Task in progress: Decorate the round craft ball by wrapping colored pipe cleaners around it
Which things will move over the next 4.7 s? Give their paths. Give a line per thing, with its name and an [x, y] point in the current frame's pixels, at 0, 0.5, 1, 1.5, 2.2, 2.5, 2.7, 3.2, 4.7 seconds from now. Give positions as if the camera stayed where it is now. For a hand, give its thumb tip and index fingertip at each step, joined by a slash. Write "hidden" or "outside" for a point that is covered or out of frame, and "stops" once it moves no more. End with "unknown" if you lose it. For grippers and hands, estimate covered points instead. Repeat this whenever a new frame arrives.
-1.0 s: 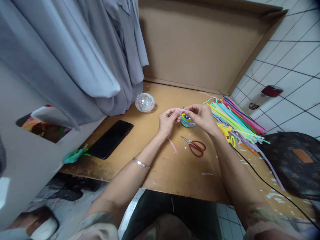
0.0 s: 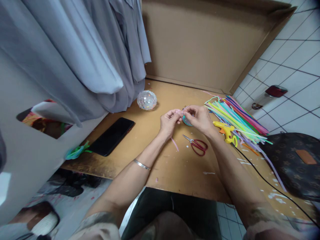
left hand: [183, 111]/[181, 114] [185, 115]/[181, 121] [185, 114]/[181, 119] [185, 115]/[181, 121] [185, 113]/[182, 118] [185, 110]/[181, 115] [184, 109]/[180, 114] stops
right hand: [183, 113]/[182, 116] [184, 114]/[183, 116] [186, 112]/[183, 114] [185, 113]/[183, 115] [184, 112]/[182, 115] [183, 108]/[181, 114] [183, 108]/[182, 112] [185, 109]/[184, 111] [178, 107]/[182, 115]

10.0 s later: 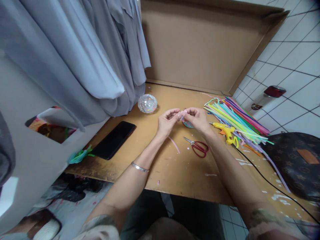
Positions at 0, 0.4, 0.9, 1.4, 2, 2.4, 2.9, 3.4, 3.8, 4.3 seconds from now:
left hand: [183, 114]/[181, 112] [179, 113]/[177, 115] [180, 113]/[179, 114] [183, 116]/[183, 116] [185, 117]/[183, 116] [184, 121]/[181, 120] [186, 121]/[182, 120] stops
right hand: [178, 113]/[183, 118] [192, 108]/[192, 101] [188, 118]/[188, 105] [188, 117]/[185, 108] [187, 116]/[183, 113] [188, 116]/[184, 114] [188, 116]/[184, 114] [188, 115]/[184, 114] stops

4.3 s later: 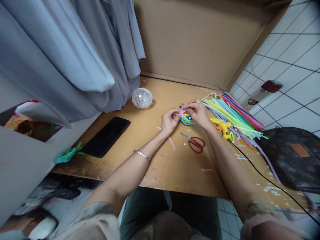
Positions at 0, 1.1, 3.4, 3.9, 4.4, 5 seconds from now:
left hand: [182, 116]/[180, 114] [180, 113]/[180, 115] [176, 110]/[176, 113] [176, 109]/[175, 113] [177, 111]/[176, 113] [179, 112]/[179, 114]
right hand: [188, 110]/[181, 110] [191, 104]/[189, 101] unknown

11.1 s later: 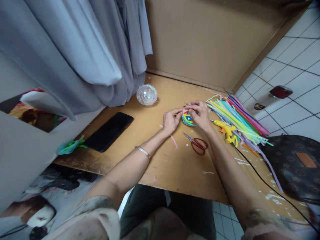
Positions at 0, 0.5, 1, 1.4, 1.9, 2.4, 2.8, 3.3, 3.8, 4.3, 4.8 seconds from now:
left hand: [182, 113]/[185, 111] [180, 114]/[185, 112] [178, 115]/[184, 111] [179, 115]/[184, 111] [174, 113]/[179, 107] [177, 116]/[184, 111] [178, 116]/[184, 112] [183, 116]/[185, 115] [184, 116]/[185, 114] [180, 112]/[179, 114] [180, 112]/[180, 113]
right hand: [190, 110]/[183, 109] [190, 109]/[184, 109] [193, 107]/[187, 103] [191, 109]/[183, 110] [191, 110]/[183, 110] [191, 108]/[184, 107] [194, 105]/[190, 101] [200, 113]/[199, 102] [196, 111]/[198, 105] [196, 111]/[200, 104] [196, 112]/[200, 106]

